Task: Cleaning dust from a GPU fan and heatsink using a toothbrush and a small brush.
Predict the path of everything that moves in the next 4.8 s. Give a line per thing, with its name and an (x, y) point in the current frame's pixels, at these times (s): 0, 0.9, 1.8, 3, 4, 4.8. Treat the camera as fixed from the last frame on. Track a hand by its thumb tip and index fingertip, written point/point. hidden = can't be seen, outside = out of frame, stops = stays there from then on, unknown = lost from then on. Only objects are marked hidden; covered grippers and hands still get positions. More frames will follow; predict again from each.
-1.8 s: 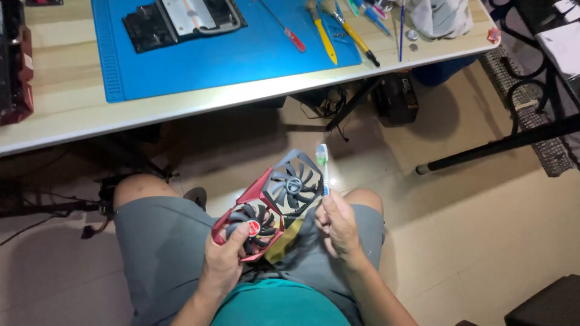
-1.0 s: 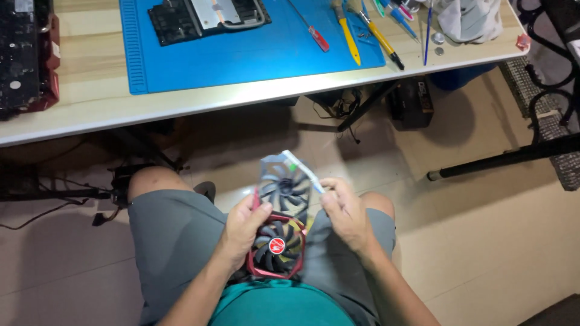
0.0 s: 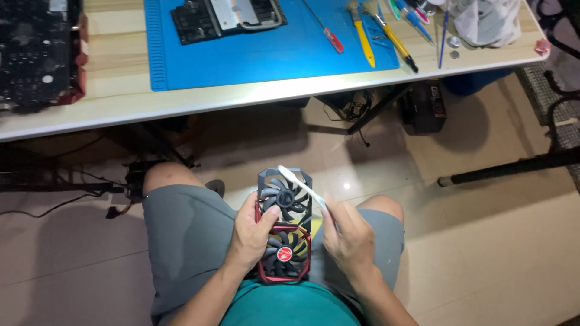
red and black GPU fan shroud: (285, 225) (268, 180) (292, 99) (291, 74) (276, 42) (275, 43)
white and blue toothbrush: (310, 193) (308, 190) (347, 84) (328, 190) (347, 89) (309, 125)
left hand: (277, 207)/(277, 199) (251, 161)/(248, 161) (293, 52)/(304, 47) (268, 36)/(274, 42) (282, 49)/(259, 34) (281, 51)/(259, 42)
right hand: (326, 210)/(324, 196) (323, 211)/(318, 203) (365, 113)/(361, 96) (331, 203)/(331, 199) (349, 114)/(349, 97) (322, 149)/(323, 133)

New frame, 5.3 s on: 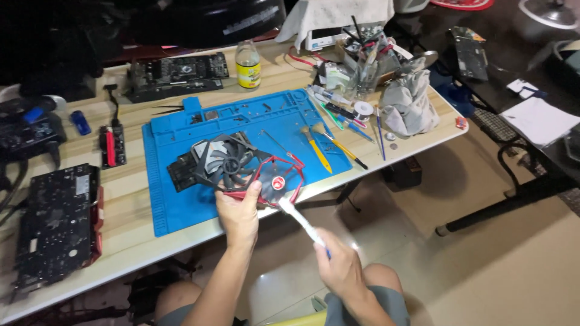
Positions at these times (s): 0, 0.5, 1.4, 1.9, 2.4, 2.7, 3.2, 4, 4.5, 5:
red and black GPU fan shroud: (250, 174) (264, 184) (289, 216) (288, 232) (275, 239) (277, 245) (282, 250) (264, 242) (271, 248) (274, 249)
white and blue toothbrush: (306, 226) (328, 210) (326, 213) (320, 208) (308, 226) (314, 234) (312, 222) (313, 244) (307, 240) (291, 259)
left hand: (257, 181)/(243, 176) (257, 186)/(247, 176) (276, 216)/(290, 195) (262, 223)/(294, 198) (244, 218)/(290, 208) (242, 224)/(289, 209) (250, 227)/(295, 213) (227, 224)/(274, 203) (231, 229)/(286, 206) (236, 232)/(290, 206)
right hand: (325, 241)/(323, 225) (338, 235)/(336, 218) (317, 234)/(312, 240) (336, 241)/(332, 215) (332, 251)/(318, 229) (340, 267)/(326, 241) (336, 257)/(322, 232) (337, 280)/(324, 254) (327, 271)/(315, 245) (321, 290)/(309, 264)

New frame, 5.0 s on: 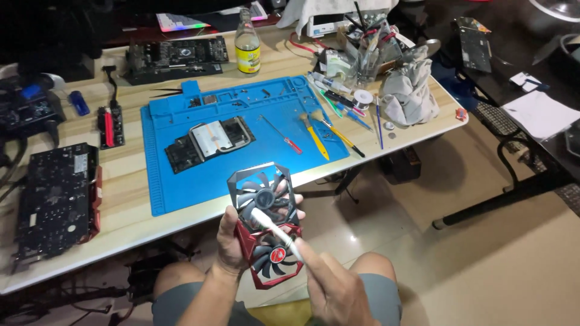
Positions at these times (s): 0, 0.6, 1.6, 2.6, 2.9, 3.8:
red and black GPU fan shroud: (267, 226) (270, 229) (266, 221) (276, 231) (275, 230) (285, 235)
white and blue toothbrush: (285, 238) (314, 219) (302, 212) (303, 208) (305, 218) (339, 251)
left hand: (230, 209)/(284, 187) (244, 219)/(282, 197) (252, 192)/(285, 196) (259, 199)/(290, 201) (258, 196)/(291, 203) (255, 210)/(295, 197)
right hand: (312, 268)/(301, 243) (340, 254)/(325, 232) (327, 242)/(310, 220) (327, 239)/(313, 215) (329, 250)/(314, 224) (322, 268)/(317, 259)

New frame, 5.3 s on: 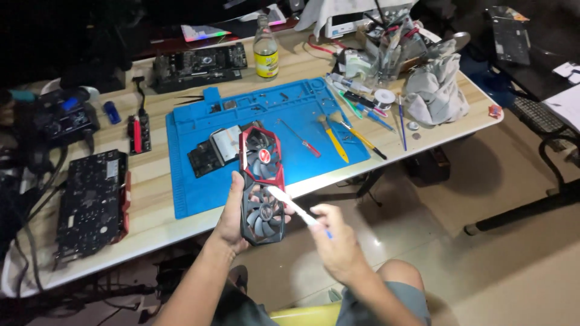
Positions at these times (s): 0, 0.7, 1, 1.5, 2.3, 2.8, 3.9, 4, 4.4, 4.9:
red and black GPU fan shroud: (262, 184) (259, 159) (252, 161) (251, 161) (251, 162) (249, 162) (258, 167) (260, 167) (263, 169) (264, 170)
white and blue toothbrush: (301, 212) (301, 213) (296, 229) (296, 212) (310, 215) (291, 219) (303, 206) (302, 202) stops
left hand: (235, 172)/(285, 188) (239, 160)/(276, 159) (233, 164)/(271, 159) (235, 171)/(273, 161) (233, 170)/(268, 159) (230, 167)/(269, 160) (236, 163)/(278, 164) (237, 163)/(279, 165) (240, 165)/(281, 169) (242, 166)/(282, 169)
right hand: (316, 223)/(314, 211) (315, 227)/(307, 218) (309, 243)/(299, 230) (315, 236)/(305, 222) (319, 240)/(312, 226) (305, 241)/(299, 232) (322, 226)/(312, 216) (321, 224)/(310, 212) (315, 223)/(306, 209) (313, 230)/(310, 220)

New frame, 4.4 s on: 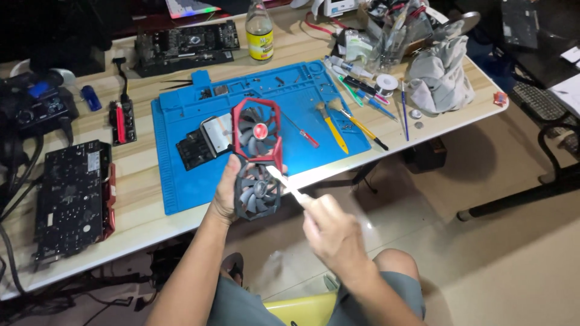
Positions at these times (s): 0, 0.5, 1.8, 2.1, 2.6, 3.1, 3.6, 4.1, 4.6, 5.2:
red and black GPU fan shroud: (257, 159) (258, 160) (249, 156) (251, 159) (240, 156) (250, 164) (259, 170) (260, 166) (266, 169) (267, 170)
white and blue toothbrush: (295, 192) (296, 193) (291, 206) (270, 207) (264, 233) (290, 224) (302, 199) (298, 195) (326, 222) (270, 179)
left hand: (232, 156)/(276, 158) (234, 157)/(277, 158) (216, 151)/(272, 154) (223, 156)/(274, 154) (211, 154)/(256, 148) (220, 163)/(270, 144) (232, 151)/(272, 152) (234, 149)/(277, 153) (230, 148)/(292, 161) (229, 152)/(292, 166)
right hand: (312, 215)/(303, 202) (311, 223)/(307, 213) (309, 237)/(301, 222) (288, 237)/(277, 220) (290, 265)/(279, 241) (310, 259)/(298, 240) (321, 220)/(312, 208) (312, 219)/(306, 206) (335, 247)/(334, 234) (287, 205)/(277, 188)

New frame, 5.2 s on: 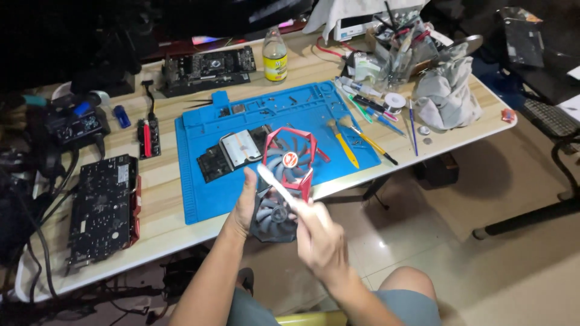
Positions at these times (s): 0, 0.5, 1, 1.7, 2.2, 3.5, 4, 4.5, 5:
red and black GPU fan shroud: (282, 186) (283, 191) (284, 183) (283, 186) (304, 197) (288, 217) (280, 208) (274, 214) (276, 219)
white and blue toothbrush: (285, 194) (291, 171) (329, 210) (324, 186) (336, 213) (299, 223) (287, 248) (291, 264) (297, 251)
left hand: (248, 168)/(305, 182) (271, 184)/(299, 193) (251, 172)/(304, 181) (259, 172)/(303, 180) (321, 214)/(301, 181) (256, 195)/(300, 179) (244, 194)/(274, 173) (244, 201)/(274, 179) (244, 201)/(279, 178)
right hand: (301, 218)/(291, 202) (314, 194)/(308, 177) (336, 231)/(335, 216) (338, 215)/(332, 196) (308, 247)/(321, 224) (311, 254)/(308, 224) (311, 288)/(291, 249) (323, 299)/(293, 256) (329, 284)/(305, 246)

